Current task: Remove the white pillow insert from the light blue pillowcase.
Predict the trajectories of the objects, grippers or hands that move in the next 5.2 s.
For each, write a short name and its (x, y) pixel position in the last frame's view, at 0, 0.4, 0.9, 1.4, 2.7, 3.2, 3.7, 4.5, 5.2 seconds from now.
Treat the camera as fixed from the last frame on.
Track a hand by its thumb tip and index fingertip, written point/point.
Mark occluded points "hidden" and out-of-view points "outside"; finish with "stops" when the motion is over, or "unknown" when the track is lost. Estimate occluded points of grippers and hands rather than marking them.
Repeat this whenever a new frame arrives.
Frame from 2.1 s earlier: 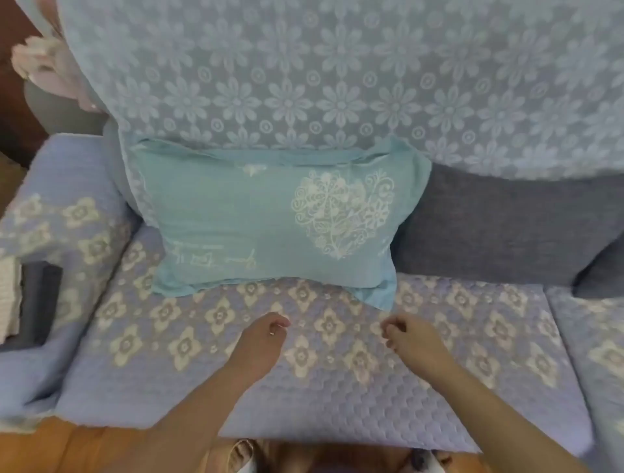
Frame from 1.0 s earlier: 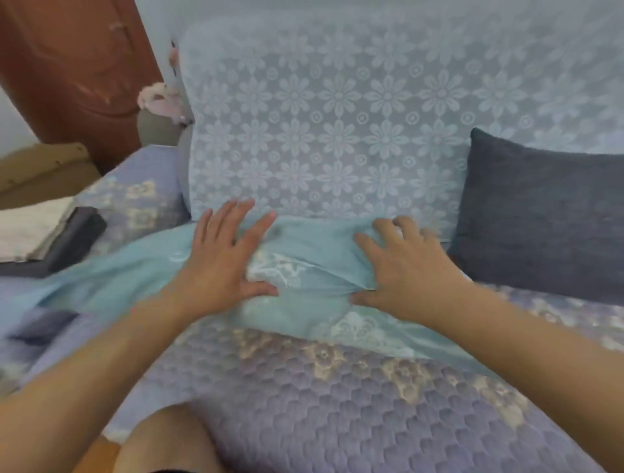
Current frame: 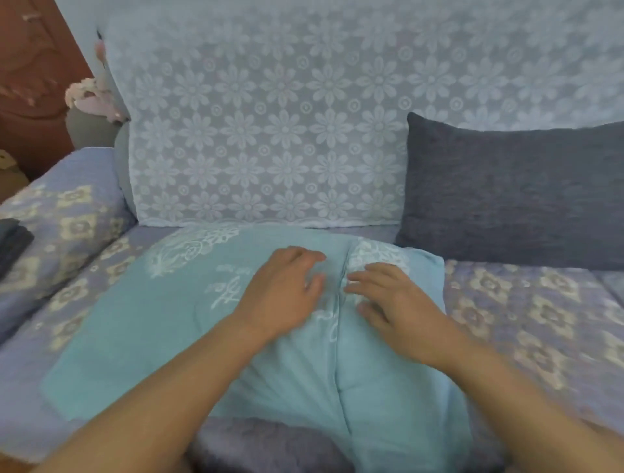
light blue pillowcase: (268, 336) (267, 327) (269, 319) (271, 302) (272, 318) (265, 355) (293, 342) (291, 332) (268, 291)
white pillow insert: hidden (339, 298) (378, 301) (356, 330) (363, 267) (356, 287) (386, 264) (374, 283) (378, 247)
left hand: (317, 275)/(319, 259) (321, 307)/(312, 276) (360, 308)/(366, 298) (350, 303)/(353, 309) (378, 303)/(372, 306) (324, 272)/(294, 285) (390, 222)/(367, 226) (363, 258)/(353, 257) (401, 315)/(397, 286)
right hand: (360, 305)/(346, 292) (359, 291)/(380, 312) (412, 300)/(402, 276) (391, 286)/(401, 280) (395, 273)/(403, 285) (393, 279)/(393, 257) (391, 296)/(396, 294) (386, 318)/(408, 331) (397, 332)/(404, 343)

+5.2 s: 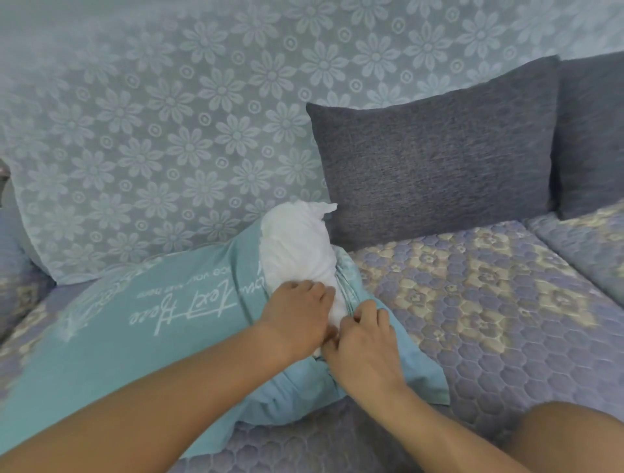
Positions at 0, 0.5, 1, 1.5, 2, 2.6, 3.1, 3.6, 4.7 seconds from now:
light blue pillowcase: (200, 327) (189, 371) (153, 370) (164, 371) (151, 367) (150, 374) (159, 337) (167, 385) (140, 401)
white pillow insert: (297, 254) (276, 265) (345, 313) (336, 324) (349, 325) (352, 349) (359, 372) (365, 355) (315, 331)
left hand: (334, 320)/(327, 288) (221, 245)/(204, 260) (283, 315)/(291, 291) (282, 391)/(270, 333) (214, 361)/(189, 299) (262, 335)/(269, 325) (315, 232)/(305, 234) (127, 306)/(121, 315) (19, 445)/(3, 445)
right hand: (332, 340)/(344, 348) (362, 338)/(368, 350) (360, 293)/(365, 299) (348, 302)/(372, 308) (426, 319)/(436, 306) (321, 227)/(328, 214) (342, 285)/(357, 302) (427, 255)/(424, 256) (381, 299)/(367, 283)

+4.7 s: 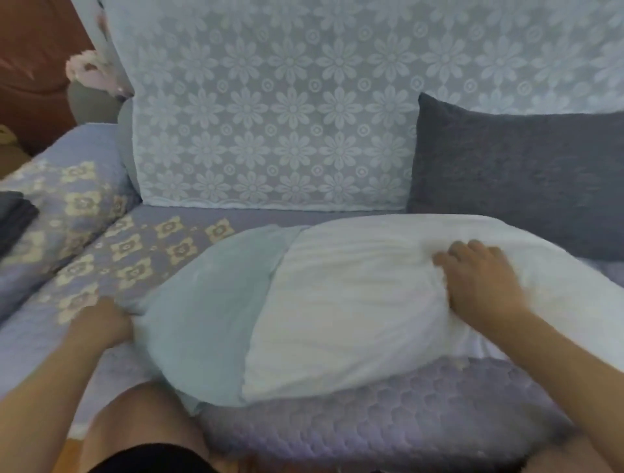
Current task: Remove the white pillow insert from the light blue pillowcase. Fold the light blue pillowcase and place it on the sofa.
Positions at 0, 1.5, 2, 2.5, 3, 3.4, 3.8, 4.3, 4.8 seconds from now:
light blue pillowcase: (210, 317) (180, 335) (102, 188) outside (329, 247) (348, 280) (366, 310) (453, 224) (370, 213)
white pillow insert: (400, 297) (356, 342) (279, 287) (156, 215) (139, 208) (163, 211) (167, 254) (211, 257) (211, 257)
left hand: (123, 319)/(109, 315) (236, 262)/(228, 256) outside outside (260, 181)/(265, 177) (189, 258)/(198, 260) (183, 281)/(174, 288) (446, 166)/(419, 114) (276, 79)/(287, 103)
right hand: (463, 288)/(451, 271) (326, 268)/(348, 274) (330, 157)/(340, 200) (195, 177)/(213, 157) (447, 193)/(447, 163) (288, 302)/(318, 257) (378, 248)/(377, 254) (519, 31)/(499, 14) (412, 131)/(422, 139)

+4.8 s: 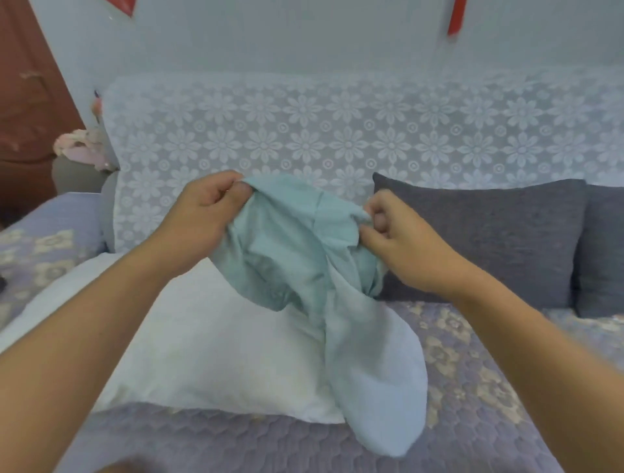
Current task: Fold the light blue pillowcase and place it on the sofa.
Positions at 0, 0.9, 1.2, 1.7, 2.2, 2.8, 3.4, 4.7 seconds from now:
light blue pillowcase: (327, 288) (302, 289) (328, 288) (346, 332) (365, 334) (313, 362) (283, 374) (333, 404)
left hand: (247, 185)/(256, 203) (290, 145)/(281, 163) (239, 161)/(223, 184) (333, 260)/(316, 233) (340, 282)/(331, 274) (242, 322)/(272, 279) outside (339, 389)/(315, 386)
right hand: (355, 222)/(363, 228) (287, 307)/(306, 269) (382, 249)/(374, 257) (362, 235)/(338, 257) (402, 263)/(372, 255) (386, 450)/(351, 412) (374, 402)/(355, 356) (421, 391)/(413, 387)

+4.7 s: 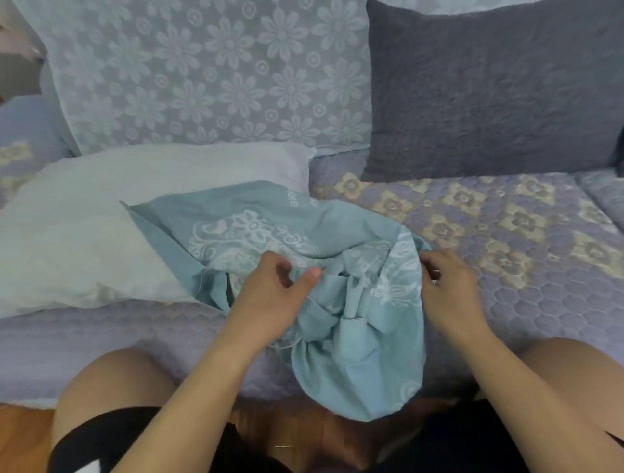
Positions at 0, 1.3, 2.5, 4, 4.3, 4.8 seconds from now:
light blue pillowcase: (317, 283) outside outside (484, 246) (501, 229) outside

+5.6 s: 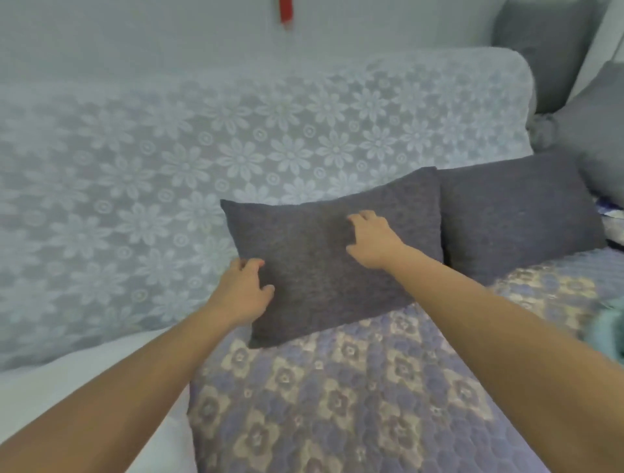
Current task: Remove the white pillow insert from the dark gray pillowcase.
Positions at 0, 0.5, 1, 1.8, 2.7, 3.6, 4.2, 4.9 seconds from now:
dark gray zippered pillow: (336, 256) (343, 267) (379, 318) (360, 427) (352, 380) outside outside (358, 469)
left hand: (272, 285)/(260, 261) (286, 257)/(259, 242) (282, 368)/(237, 322) outside outside/(219, 472) outside outside outside
right hand: (347, 244)/(351, 215) (332, 247)/(347, 241) (366, 338)/(385, 325) (379, 386)/(389, 369) (366, 419)/(393, 371) outside outside (364, 435)/(364, 445)

